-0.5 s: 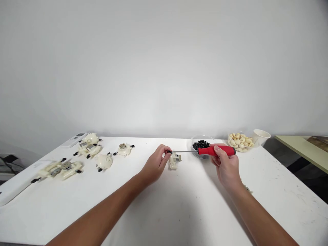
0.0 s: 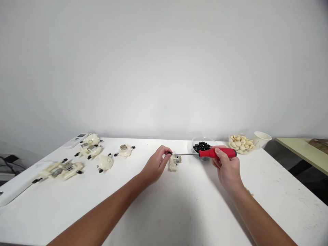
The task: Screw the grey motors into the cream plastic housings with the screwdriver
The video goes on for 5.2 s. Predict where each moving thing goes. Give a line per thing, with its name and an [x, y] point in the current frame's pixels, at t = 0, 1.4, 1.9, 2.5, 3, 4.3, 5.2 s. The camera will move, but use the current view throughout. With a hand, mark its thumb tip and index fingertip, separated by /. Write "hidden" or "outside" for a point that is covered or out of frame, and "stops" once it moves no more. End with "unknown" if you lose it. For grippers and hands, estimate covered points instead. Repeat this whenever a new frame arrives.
red-handled screwdriver: [211, 153] [209, 152] [208, 151] [207, 152] [193, 156] [187, 159] [191, 157]
cream plastic housing with grey motor: [174, 162] [174, 162] [175, 159] [174, 161] [175, 165] [177, 169] [181, 169]
left hand: [170, 154]/[172, 155] [171, 153]/[173, 155] [169, 152]/[170, 153] [170, 154]/[172, 153] [172, 157]/[177, 158] [178, 162]/[178, 157] [181, 165]/[184, 164]
right hand: [216, 148]/[212, 149] [214, 147]/[211, 150] [213, 148]/[211, 150] [213, 149]/[210, 149] [190, 162]/[191, 150] [182, 167]/[185, 156] [186, 163]/[190, 153]

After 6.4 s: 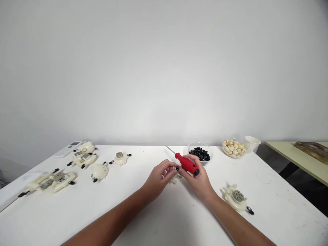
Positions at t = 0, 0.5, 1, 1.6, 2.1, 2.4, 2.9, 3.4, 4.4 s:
red-handled screwdriver: [184, 162] [198, 158] [200, 157] [200, 158] [197, 159] [195, 159] [194, 157] [196, 158] [198, 158]
cream plastic housing with grey motor: [175, 177] [168, 165] stops
left hand: [176, 170]/[179, 168] [166, 157]/[167, 158] [164, 155]/[166, 156] [165, 156]/[167, 156] [164, 155]/[167, 154] [163, 155]/[166, 154] [163, 155]/[166, 155] [163, 155]/[166, 156] [167, 159]/[171, 155]
right hand: [181, 169]/[184, 159] [201, 159]/[199, 155] [203, 157]/[201, 153] [203, 157]/[200, 153] [200, 156]/[200, 160] [207, 156]/[203, 159] [206, 156]/[204, 154] [208, 155]/[208, 159] [210, 154]/[209, 156]

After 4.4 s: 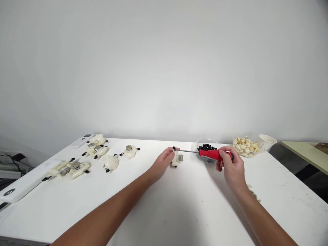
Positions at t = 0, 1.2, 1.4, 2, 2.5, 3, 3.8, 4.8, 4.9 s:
red-handled screwdriver: [208, 154] [196, 159] [196, 158] [195, 159] [194, 161] [193, 161] [192, 163] [194, 165] [194, 165]
cream plastic housing with grey motor: [176, 159] [166, 154] stops
left hand: [176, 153]/[180, 150] [170, 154]/[172, 151] [170, 154]/[173, 151] [170, 154]/[172, 150] [168, 156]/[171, 152] [168, 151]/[170, 152] [168, 152]/[170, 153] stops
right hand: [221, 150]/[220, 153] [202, 162]/[205, 167] [201, 161]/[208, 168] [202, 157]/[206, 169] [199, 160]/[205, 169] [195, 169]/[195, 163] [194, 170]/[195, 164] [195, 166]/[201, 173] [197, 164]/[198, 173]

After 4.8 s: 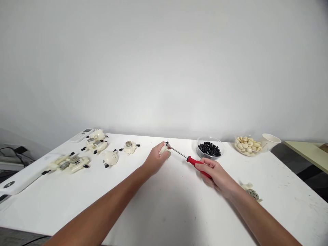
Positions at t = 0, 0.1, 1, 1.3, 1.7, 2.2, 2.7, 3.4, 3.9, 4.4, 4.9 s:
red-handled screwdriver: [194, 163] [194, 163] [194, 165] [195, 158] [197, 156] [193, 161] [197, 158] [197, 158] [197, 158] [196, 158] [195, 160]
left hand: [168, 152]/[170, 152] [168, 151]/[170, 151] [169, 151]/[172, 149] [167, 145]/[169, 139] [173, 149]/[173, 144] [165, 145]/[169, 143] [164, 140]/[170, 150] [172, 145]/[175, 142] [168, 143]/[179, 153] [160, 141]/[171, 148] [165, 148]/[169, 148]
right hand: [195, 164]/[201, 171] [197, 162]/[198, 171] [196, 161]/[200, 170] [194, 161]/[196, 162] [197, 162]/[199, 159] [194, 167]/[195, 163] [196, 165]/[198, 160] [198, 164]/[198, 158] [198, 164]/[198, 155] [197, 164]/[197, 156] [196, 166]/[196, 157]

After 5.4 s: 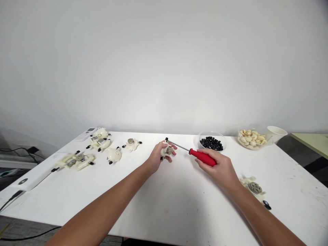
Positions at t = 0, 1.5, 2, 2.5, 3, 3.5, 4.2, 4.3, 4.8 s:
left hand: [168, 145]/[172, 147] [172, 150]/[174, 147] [171, 152]/[174, 152] [172, 154]/[176, 151] [168, 150]/[171, 151] [168, 151]/[171, 148] [167, 151]/[170, 148] [167, 151]/[171, 147] [166, 148]/[170, 149]
right hand: [199, 161]/[198, 152] [201, 160]/[199, 152] [203, 159]/[200, 152] [200, 157]/[202, 162] [199, 162]/[197, 153] [198, 158]/[201, 161] [199, 153]/[200, 161] [200, 153]/[202, 164] [198, 159]/[198, 154]

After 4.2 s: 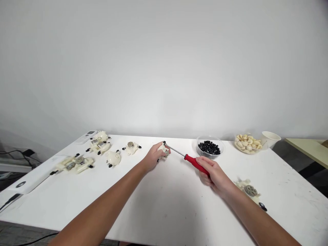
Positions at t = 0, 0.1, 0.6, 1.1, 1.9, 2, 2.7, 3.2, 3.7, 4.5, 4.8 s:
red-handled screwdriver: [192, 161] [193, 161] [192, 157] [194, 160] [193, 160] [194, 158] [194, 159] [194, 159] [195, 161] [193, 160] [197, 156]
cream plastic housing with grey motor: [163, 151] [164, 150] [163, 152] [164, 151] [165, 154] [166, 153] [166, 152] [165, 153] [167, 154] [157, 146] [163, 148]
left hand: [166, 154]/[170, 152] [166, 155]/[170, 150] [166, 152]/[169, 153] [166, 153]/[171, 150] [167, 155]/[170, 153] [168, 155]/[171, 154] [169, 155]/[171, 154] [167, 155]/[170, 154] [168, 157]/[172, 156] [158, 141]/[162, 144] [165, 142]/[166, 143]
right hand: [197, 157]/[199, 165] [198, 156]/[200, 167] [196, 163]/[197, 158] [194, 163]/[197, 168] [194, 165]/[197, 164] [196, 163]/[197, 160] [196, 166]/[200, 161] [197, 163]/[198, 164] [195, 165]/[201, 169] [193, 163]/[196, 165] [199, 157]/[196, 166]

